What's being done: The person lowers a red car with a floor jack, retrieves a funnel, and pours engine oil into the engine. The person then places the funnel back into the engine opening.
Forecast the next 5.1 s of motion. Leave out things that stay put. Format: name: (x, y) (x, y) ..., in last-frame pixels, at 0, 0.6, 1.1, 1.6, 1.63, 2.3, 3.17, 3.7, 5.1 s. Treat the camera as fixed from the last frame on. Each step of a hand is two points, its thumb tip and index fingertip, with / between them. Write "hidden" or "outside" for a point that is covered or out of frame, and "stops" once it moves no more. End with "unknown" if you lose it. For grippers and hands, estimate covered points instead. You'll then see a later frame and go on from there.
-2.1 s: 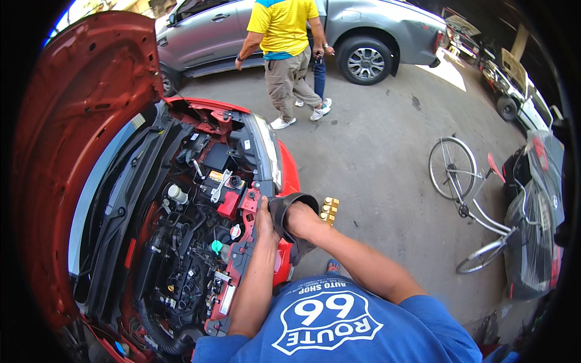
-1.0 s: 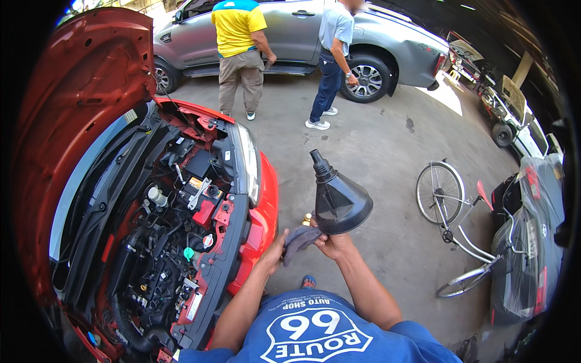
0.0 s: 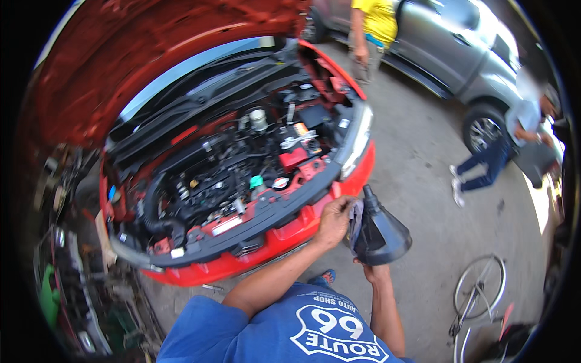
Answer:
black plastic funnel: (379, 234) (233, 175) (186, 191) (173, 192) (174, 192) (170, 197) (164, 197) stops
grey cloth rag: (355, 221) (268, 218) (235, 214) (225, 212) (225, 212) (214, 209) (214, 223) (260, 228) hidden
gold oil bottle: (344, 233) (344, 233) (344, 233) (344, 233) (344, 233) (344, 233) (344, 233) (344, 233) (347, 251)
gold bottle cap: hidden hidden hidden hidden hidden hidden hidden (335, 233) (349, 245)
left hand: (351, 204)/(356, 201) (211, 231)/(205, 220) (170, 237)/(164, 231) (174, 240)/(168, 234) (173, 240)/(167, 234) (156, 202)/(155, 203) (148, 199)/(150, 202) (244, 223)/(248, 221) (225, 202)/(215, 189)
right hand: (362, 243)/(361, 234) (250, 188)/(247, 185) (194, 187)/(202, 186) (182, 188)/(192, 188) (182, 187)/(192, 188) (187, 194)/(197, 192) (197, 206)/(199, 204) (272, 221)/(274, 220) (342, 259)/(350, 251)

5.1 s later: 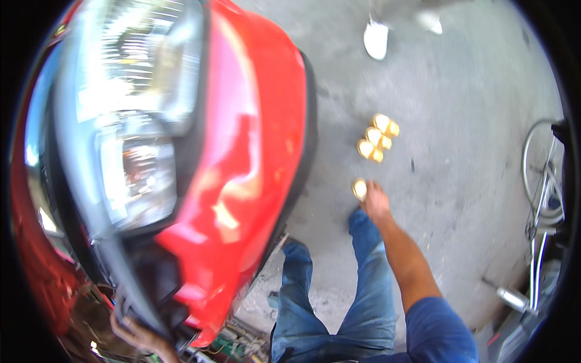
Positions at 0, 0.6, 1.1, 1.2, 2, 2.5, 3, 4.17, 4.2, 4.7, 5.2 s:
gold oil bottle: (363, 191) outside hidden outside outside outside outside outside outside hidden outside
gold bottle cap: (360, 188) outside hidden hidden hidden hidden hidden hidden hidden hidden hidden
left hand: (130, 317)/(115, 310) (144, 313)/(123, 291) (136, 353)/(125, 324) (142, 353)/(130, 324) outside/(111, 329) (132, 335)/(132, 316) (121, 341)/(117, 320) (125, 309)/(125, 313) (125, 310)/(123, 311) (117, 324)/(116, 304) (141, 339)/(140, 322)
right hand: (363, 203)/(368, 185) outside outside outside unknown

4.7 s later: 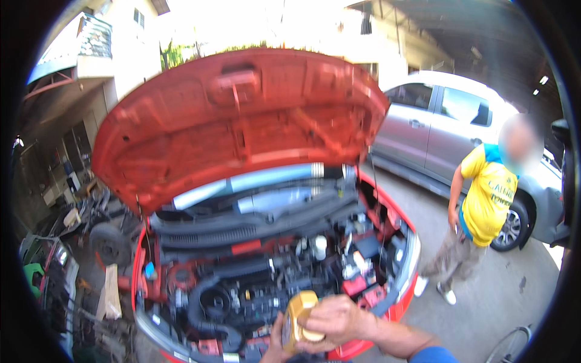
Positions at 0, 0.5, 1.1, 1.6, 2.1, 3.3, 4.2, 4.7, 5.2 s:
gold oil bottle: (300, 322) (297, 343) (282, 332) (290, 349) outside (295, 333) (252, 354) (253, 349) (257, 350)
gold bottle cap: (313, 331) (319, 354) (311, 331) (310, 339) (356, 280) hidden hidden (301, 285) (301, 285)
left hand: (275, 315)/(300, 308) (264, 339)/(293, 330) (250, 330)/(279, 325) (259, 332)/(286, 329) (254, 338)/(285, 344) (264, 334)/(287, 325) outside/(240, 341) (273, 361)/(249, 342) (275, 362)/(250, 343)
right hand: (302, 338)/(306, 321) (304, 357)/(310, 340) (289, 339)/(303, 324) (300, 339)/(298, 339) (346, 282)/(349, 279) outside/(268, 314) outside/(255, 347) (255, 343)/(262, 340) (259, 344)/(268, 340)

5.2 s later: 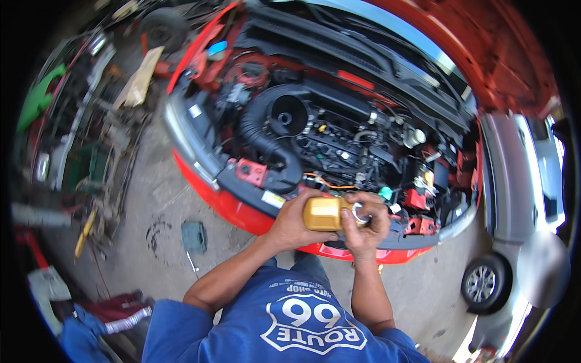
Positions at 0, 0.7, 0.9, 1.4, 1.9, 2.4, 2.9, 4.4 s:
gold oil bottle: (329, 214) (225, 303) (212, 311) (198, 309) (206, 301) (208, 305) (180, 305) (330, 219)
green-handled screwdriver: hidden hidden hidden hidden (209, 245) (221, 260) (232, 273) (445, 206)
left hand: (334, 239)/(319, 198) (237, 308)/(215, 304) (221, 317)/(206, 314) (202, 307)/(197, 313) (209, 299)/(204, 306) (213, 304)/(206, 309) (189, 314)/(174, 300) (323, 241)/(334, 199)
right hand: (342, 211)/(359, 214) (228, 277)/(221, 273) (220, 273)/(215, 268) (212, 264)/(215, 262) (208, 247)/(213, 248) (220, 261)/(223, 257) (240, 273)/(240, 265) (447, 216)/(443, 186)

